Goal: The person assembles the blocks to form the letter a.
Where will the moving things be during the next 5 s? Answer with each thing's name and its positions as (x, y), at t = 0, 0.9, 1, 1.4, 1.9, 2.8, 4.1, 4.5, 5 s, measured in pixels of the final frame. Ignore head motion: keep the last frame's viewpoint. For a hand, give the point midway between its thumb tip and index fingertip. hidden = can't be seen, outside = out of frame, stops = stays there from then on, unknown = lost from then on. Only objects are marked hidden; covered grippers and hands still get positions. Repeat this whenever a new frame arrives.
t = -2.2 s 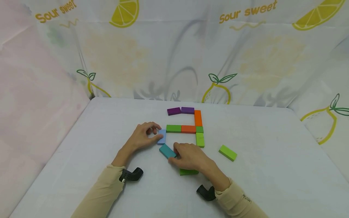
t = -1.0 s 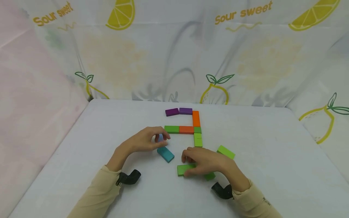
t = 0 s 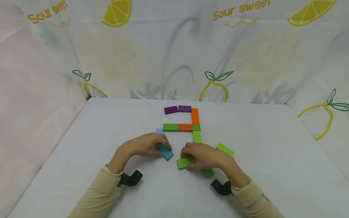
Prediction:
green rectangular block: (186, 162) (184, 158) stops
small green square block: (208, 173) (208, 173) (208, 173) (208, 173) (208, 173) (208, 173) (205, 167) (204, 163) (201, 157)
left hand: (164, 155) (162, 154) (162, 154) (162, 153) (162, 153) (171, 148) (178, 158) stops
right hand: (182, 165) (179, 161) (178, 160) (178, 160) (177, 159) (183, 155) (206, 169) (204, 166) (202, 161)

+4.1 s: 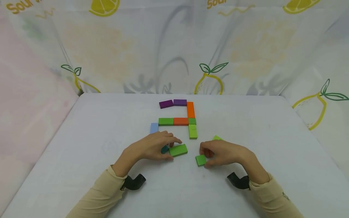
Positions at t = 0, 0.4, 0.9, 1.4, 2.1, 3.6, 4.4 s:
small green square block: (201, 160) (199, 157) (197, 151) (193, 147) (193, 145) stops
left hand: (174, 152) (175, 152) (174, 153) (174, 153) (174, 153) (175, 151) (158, 145)
right hand: (202, 163) (200, 160) (198, 155) (194, 150) (194, 149) (193, 145) (197, 143)

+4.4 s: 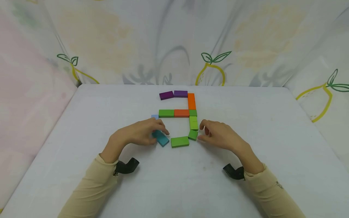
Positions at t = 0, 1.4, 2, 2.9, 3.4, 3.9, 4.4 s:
lime green rectangular block: (219, 130) (219, 130) (220, 134) (218, 134) (215, 135) (212, 135) (209, 137)
left hand: (158, 138) (154, 116) (151, 118) stops
right hand: (197, 135) (211, 130) (215, 135) (214, 135) (211, 135) (207, 136) (204, 138)

